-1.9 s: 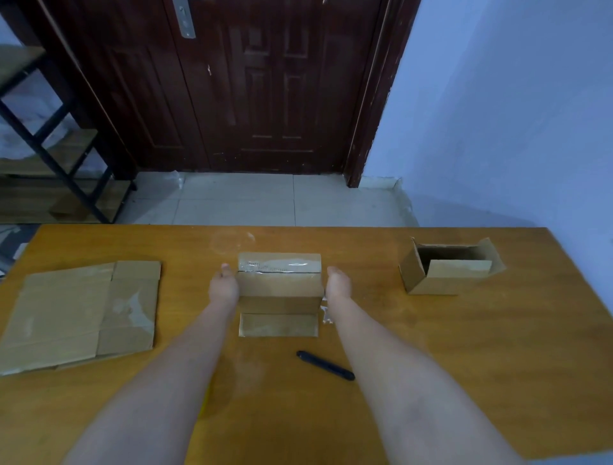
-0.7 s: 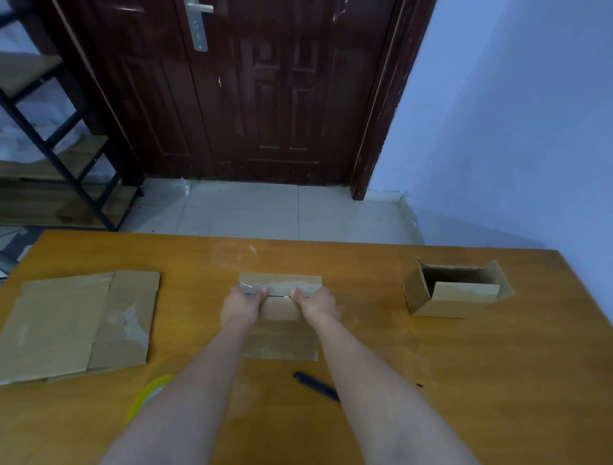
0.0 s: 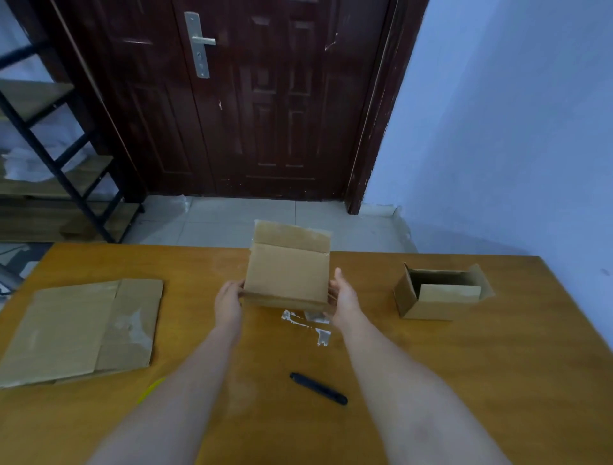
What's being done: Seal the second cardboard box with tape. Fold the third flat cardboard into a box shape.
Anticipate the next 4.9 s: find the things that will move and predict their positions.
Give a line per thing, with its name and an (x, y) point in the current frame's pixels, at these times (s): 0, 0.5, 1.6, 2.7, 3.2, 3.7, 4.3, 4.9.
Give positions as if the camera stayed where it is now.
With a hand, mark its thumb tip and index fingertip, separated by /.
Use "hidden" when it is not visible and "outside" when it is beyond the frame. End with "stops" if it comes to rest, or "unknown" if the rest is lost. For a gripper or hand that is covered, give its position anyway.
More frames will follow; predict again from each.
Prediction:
small brown cardboard box with printed flap: (288, 270) (291, 291) (296, 289) stops
larger brown cardboard carton: (84, 331) (84, 331) (84, 331) (84, 331) (81, 331) (93, 328) (96, 329) (106, 329)
black utility knife: (319, 388) (319, 388) (313, 388) (199, 352) (200, 385) (223, 394) stops
left hand: (240, 289)/(247, 288) (254, 319)/(249, 308) (205, 327)/(202, 310) (18, 370)/(19, 341) outside (7, 376)/(20, 360) (11, 348)/(7, 337) (30, 335)/(31, 337)
right hand: (330, 274)/(322, 284) (334, 305)/(326, 304) (325, 390)/(322, 379) (201, 356)/(206, 369) (204, 394)/(216, 391) (230, 400)/(238, 393) (192, 340)/(195, 345) (128, 326)/(159, 319)

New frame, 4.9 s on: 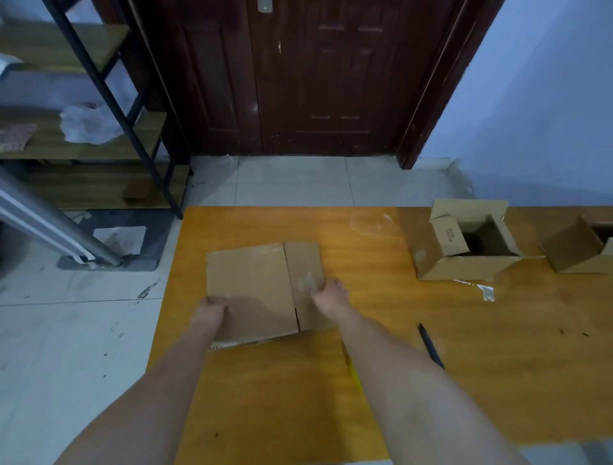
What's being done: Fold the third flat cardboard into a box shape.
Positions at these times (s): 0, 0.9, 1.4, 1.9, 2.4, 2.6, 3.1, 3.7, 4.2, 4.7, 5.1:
larger brown cardboard carton: (267, 291) (294, 247) (303, 248) (302, 262) stops
left hand: (223, 300)/(213, 302) (257, 253)/(250, 255) (260, 274)/(261, 263) (285, 303)/(266, 284) (293, 300)/(267, 271) (291, 299)/(265, 275) (236, 273)/(232, 253) (256, 246)/(262, 233) (267, 247)/(262, 211) (274, 240)/(268, 225) (297, 259)/(274, 246)
right hand: (311, 288)/(327, 280) (344, 239)/(334, 248) (352, 274)/(353, 249) (346, 282)/(348, 264) (347, 283)/(348, 265) (350, 281)/(349, 261) (373, 261)/(373, 238) (355, 245)/(358, 217) (352, 251)/(350, 219) (335, 244)/(333, 229) (316, 250)/(333, 239)

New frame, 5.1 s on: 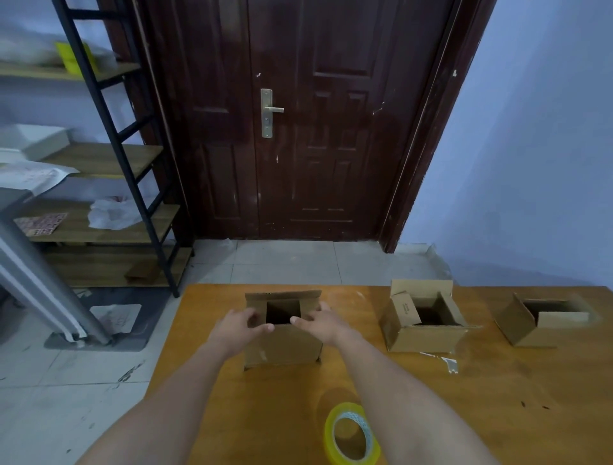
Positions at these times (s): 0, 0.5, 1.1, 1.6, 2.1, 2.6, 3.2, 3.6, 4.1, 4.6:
larger brown cardboard carton: (283, 330) (284, 331) (282, 329) (288, 343) (290, 344) (287, 344) (290, 347) stops
left hand: (275, 325)/(258, 316) (262, 323)/(249, 307) (260, 322)/(248, 305) (264, 346)/(258, 332) (261, 344)/(262, 314) (268, 359)/(271, 332) (276, 358)/(283, 333) stops
right hand: (290, 318)/(307, 310) (309, 320)/(323, 309) (313, 320)/(316, 279) (315, 344)/(321, 298) (318, 338)/(315, 322) (322, 331)/(317, 330) (324, 353)/(321, 337) (381, 400)/(372, 391) (394, 440)/(384, 436) (389, 415)/(366, 386)

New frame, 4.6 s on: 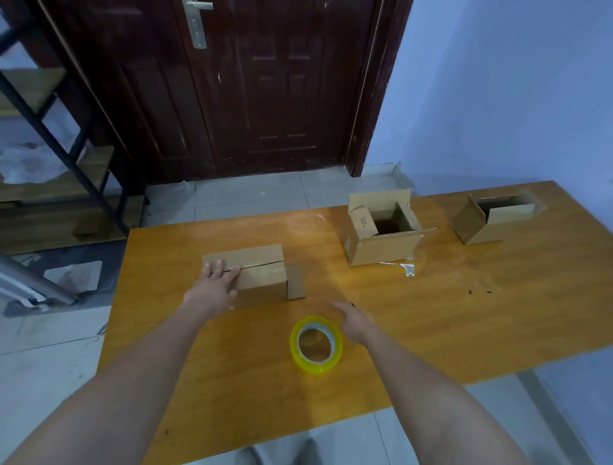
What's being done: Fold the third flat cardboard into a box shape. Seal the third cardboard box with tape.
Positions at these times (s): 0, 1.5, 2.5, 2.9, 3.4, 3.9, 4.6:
larger brown cardboard carton: (249, 275) (249, 275) (250, 275) (249, 275) (245, 275) (236, 273) (238, 276)
yellow roll of clear packing tape: (316, 344) (316, 344) (316, 344) (314, 349) (304, 323) (271, 300) (238, 246)
left hand: (230, 288)/(235, 264) (231, 288)/(235, 263) (230, 289)/(235, 263) (229, 288)/(235, 263) (230, 287)/(236, 261) (235, 279)/(231, 255) (216, 269)/(215, 254)
right hand: (349, 321)/(327, 299) (339, 322)/(330, 326) (326, 317)/(328, 322) (322, 342)/(319, 318) (310, 310)/(315, 297) (282, 287)/(285, 268) (241, 255)/(255, 233)

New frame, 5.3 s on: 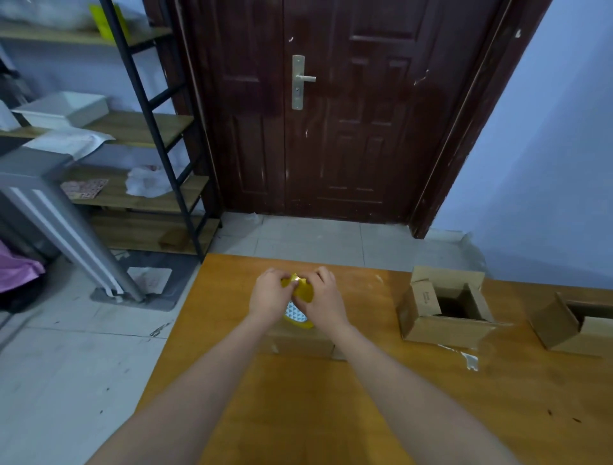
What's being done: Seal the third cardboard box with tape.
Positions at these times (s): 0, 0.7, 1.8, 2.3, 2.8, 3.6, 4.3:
yellow roll of clear packing tape: (300, 301) (292, 301) (287, 285) (321, 265) (349, 264) (374, 301) (376, 304)
left hand: (294, 277)/(288, 271) (273, 277)/(274, 277) (262, 249)/(265, 255) (287, 240)/(278, 240) (291, 227)/(281, 220) (260, 267)/(250, 257) (246, 291)/(236, 290)
right hand: (292, 296)/(299, 278) (284, 303)/(298, 286) (289, 293)/(299, 271) (306, 271)/(319, 251) (350, 274)/(359, 252) (375, 301)/(375, 279) (377, 306)/(363, 283)

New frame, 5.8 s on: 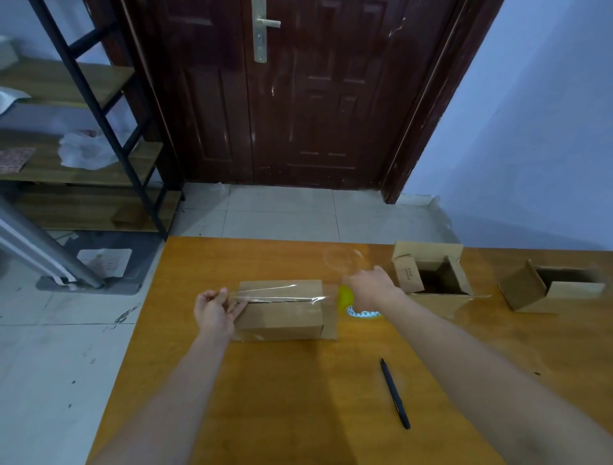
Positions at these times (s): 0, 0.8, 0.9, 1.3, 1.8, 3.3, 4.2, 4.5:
yellow roll of clear packing tape: (360, 300) (354, 309) (349, 309) (347, 310) (352, 311) stops
left hand: (229, 294)/(220, 295) (235, 295)/(223, 295) (236, 294)/(224, 294) (235, 295)/(226, 297) (234, 290)/(226, 290) (233, 301)/(227, 302) (247, 299)/(233, 299) (249, 299)/(239, 301)
right hand: (359, 300)/(345, 282) (351, 307)/(343, 289) (348, 312)/(343, 293) (336, 293)/(338, 277) (290, 289)/(283, 296) (263, 299)/(273, 297) (297, 293)/(292, 296) (312, 289)/(305, 295)

